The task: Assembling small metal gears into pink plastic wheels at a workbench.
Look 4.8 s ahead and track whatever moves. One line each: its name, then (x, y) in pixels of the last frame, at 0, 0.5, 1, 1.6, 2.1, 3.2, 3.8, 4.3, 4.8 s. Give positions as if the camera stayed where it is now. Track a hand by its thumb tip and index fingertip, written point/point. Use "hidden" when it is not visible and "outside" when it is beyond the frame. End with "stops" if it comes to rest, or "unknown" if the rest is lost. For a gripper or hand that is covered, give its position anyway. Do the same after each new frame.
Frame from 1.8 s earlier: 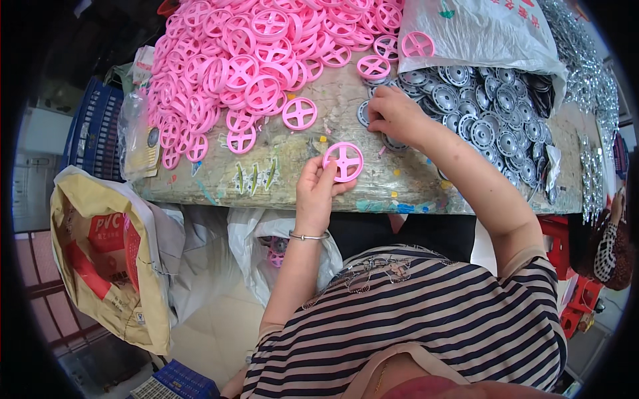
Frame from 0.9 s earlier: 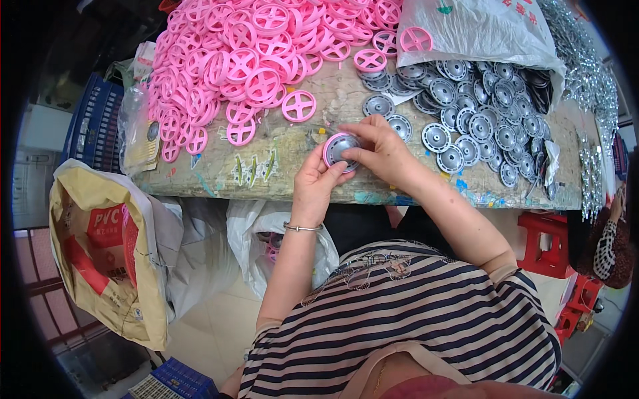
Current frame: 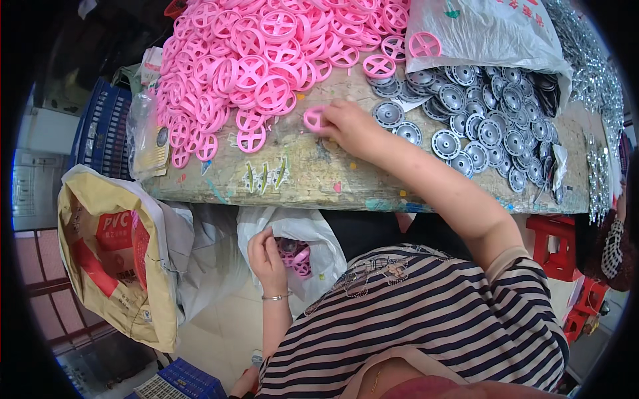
pink plastic wheel: (318, 119) (342, 160) (342, 155) (353, 162) (357, 165) hidden hidden hidden hidden
silver gear disc: (385, 87) (384, 89) (392, 71) (354, 163) (357, 168) hidden hidden hidden hidden
white plastic bag: (293, 251) (293, 251) (293, 251) (293, 251) (293, 251) (289, 254) (300, 251) (279, 252) (279, 252)
left hand: (271, 237)/(272, 230) (331, 156)/(335, 141) (337, 160)/(334, 141) (352, 172)/(348, 145) (366, 181)/(356, 147) (266, 224)/(266, 219) (296, 185)/(288, 168) (298, 235)/(291, 226) (289, 225)/(280, 214)
right hand: (322, 136)/(325, 126) (380, 104)/(389, 85) (399, 71)/(398, 61) (356, 165)/(354, 148) (360, 172)/(362, 158) (336, 241)/(307, 233) (370, 233)/(349, 222) (320, 136)/(311, 115) (300, 82)/(304, 67)

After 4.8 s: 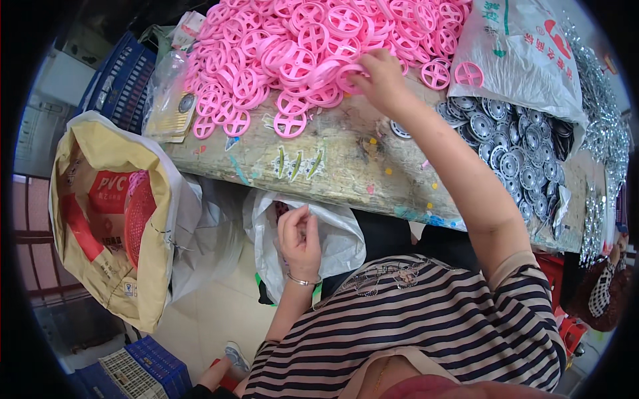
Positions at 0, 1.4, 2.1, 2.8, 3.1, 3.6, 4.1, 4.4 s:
pink plastic wheel: (351, 79) (374, 174) (371, 178) (348, 205) (293, 248) hidden hidden hidden
silver gear disc: (401, 127) (375, 173) (371, 180) (349, 207) (295, 248) hidden hidden hidden
pink plastic wheel: hidden (354, 113) (354, 113) (354, 113) (352, 113) (366, 182) (371, 171) (365, 174)
silver gear disc: (424, 133) (424, 133) (424, 133) (424, 133) (424, 133) (424, 133) (390, 160) (369, 179)
left hand: (312, 219)/(306, 206) (366, 181)/(367, 161) (366, 185)/(367, 162) (331, 205)/(332, 191) (284, 241)/(282, 232) (360, 178)/(363, 170) (357, 169)/(369, 164) (351, 171)/(369, 168)
right hand: (352, 80)/(357, 67) (377, 182)/(377, 155) (373, 184)/(371, 167) (353, 191)/(355, 178) (349, 133)/(354, 118) (392, 155)/(391, 147) (392, 161)/(389, 144) (373, 193)/(366, 172)

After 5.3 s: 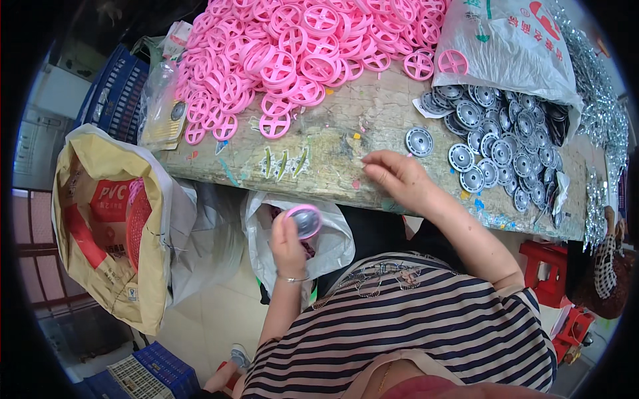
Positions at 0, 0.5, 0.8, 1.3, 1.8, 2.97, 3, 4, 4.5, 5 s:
bunch of pink plastic wheels: (305, 75) (305, 75) (289, 67) (303, 58) (376, 68) (386, 90) stops
pink plastic wheel: hidden hidden hidden hidden hidden (463, 75) (464, 79) (403, 164) (407, 173) (280, 244)
silver gear disc: (460, 157) (460, 157) (460, 157) (460, 157) (460, 157) (460, 157) (460, 157) (414, 156) (405, 176) (279, 245)
left hand: (290, 219)/(293, 210) (279, 168)/(261, 155) (282, 85)/(244, 78) (299, 71)/(280, 62) (392, 93)/(377, 71) (378, 125)/(361, 103) (381, 129)/(365, 105) (396, 168)/(400, 152) (398, 176)/(402, 158) (271, 238)/(268, 230)
right hand: (368, 172)/(364, 163) (317, 113)/(311, 74) (313, 83)/(321, 37) (314, 72)/(331, 35) (398, 86)/(401, 68) (464, 80)/(461, 77) (463, 79)/(458, 77) (422, 157)/(421, 133) (411, 177)/(410, 165) (441, 128)/(446, 107)

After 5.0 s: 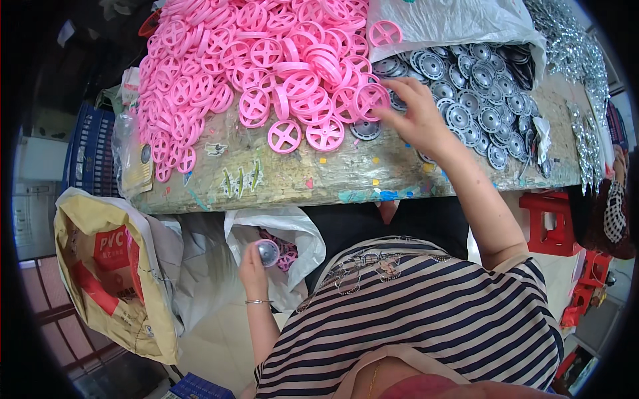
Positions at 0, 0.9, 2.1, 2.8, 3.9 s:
pink plastic wheel: (371, 102) (343, 174) (358, 173) (340, 190) hidden
silver gear disc: (365, 128) (370, 125) (360, 175) (342, 190) hidden
left hand: (255, 248)/(252, 241) (337, 176)/(339, 169) (347, 175)/(353, 162) (324, 189)/(326, 170) (264, 239)/(257, 228)
right hand: (384, 105)/(386, 82) (368, 137)/(372, 111) (358, 175)/(358, 159) (340, 189)/(336, 180) (358, 112)/(356, 72)

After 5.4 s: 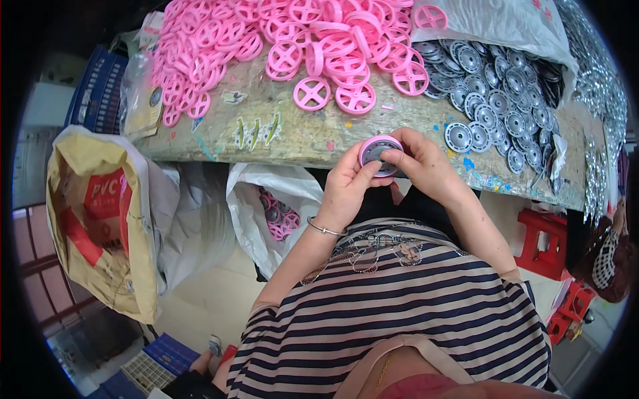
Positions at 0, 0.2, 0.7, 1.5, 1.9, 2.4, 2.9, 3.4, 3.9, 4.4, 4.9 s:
pink plastic wheel: (380, 156) (373, 161) (369, 151) (292, 194) hidden hidden hidden hidden hidden hidden hidden
silver gear disc: (381, 158) (372, 163) (369, 155) (297, 196) hidden hidden hidden hidden hidden hidden hidden
pink plastic wheel: (410, 78) (410, 78) (410, 78) (410, 78) (414, 74) (376, 138) (373, 136) (369, 134) (375, 139) (364, 151) hidden
silver gear disc: hidden hidden hidden hidden hidden hidden hidden hidden (376, 140) (365, 152) hidden
left hand: (373, 161)/(375, 140) (367, 166)/(368, 145) (363, 161)/(342, 122) (286, 189)/(288, 176) (284, 198)/(277, 185) (378, 146)/(375, 133) (366, 135)/(369, 128) (353, 126)/(366, 125) (365, 139)/(373, 124) (350, 152)/(355, 136) (273, 208)/(270, 201)
right hand: (384, 155)/(385, 150) (377, 161)/(377, 155) (371, 158)/(366, 147) (388, 136)/(390, 114) (407, 87)/(423, 57) (424, 105)/(420, 111) (420, 53)/(424, 44) (405, 123)/(392, 99) (384, 146)/(381, 116) (376, 152)/(374, 146) (361, 111)/(365, 90)

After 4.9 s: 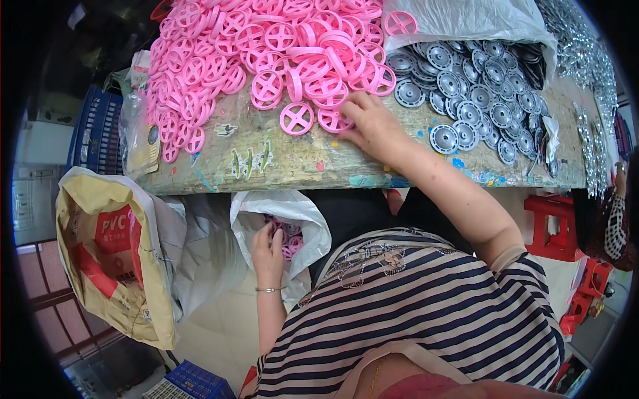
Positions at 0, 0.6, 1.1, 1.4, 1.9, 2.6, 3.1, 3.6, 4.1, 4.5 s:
pink plastic wheel: (335, 117) (352, 158) (355, 152) (357, 154) (358, 154) (353, 155) (353, 173) (267, 237) hidden hidden
silver gear disc: (409, 93) (409, 93) (391, 90) (365, 142) (359, 155) (353, 158) (352, 177) (271, 237) hidden hidden
pink plastic wheel: (380, 80) (380, 80) (380, 80) (380, 80) (380, 80) (380, 80) (380, 80) (372, 87) (379, 92) (359, 146)
left hand: (276, 231)/(272, 225) (348, 156)/(351, 146) (348, 154)/(353, 143) (354, 159)/(355, 141) (353, 160)/(353, 139) (339, 161)/(348, 145) (350, 172)/(349, 151) (268, 235)/(269, 225) (315, 190)/(311, 172) (353, 148)/(363, 144)
right hand: (345, 130)/(346, 109) (391, 128)/(393, 116) (401, 90)/(399, 90) (370, 145)/(371, 126) (365, 152)/(362, 130) (358, 159)/(357, 147) (355, 171)/(349, 168) (367, 108)/(365, 90) (394, 89)/(393, 92) (428, 72)/(434, 60)

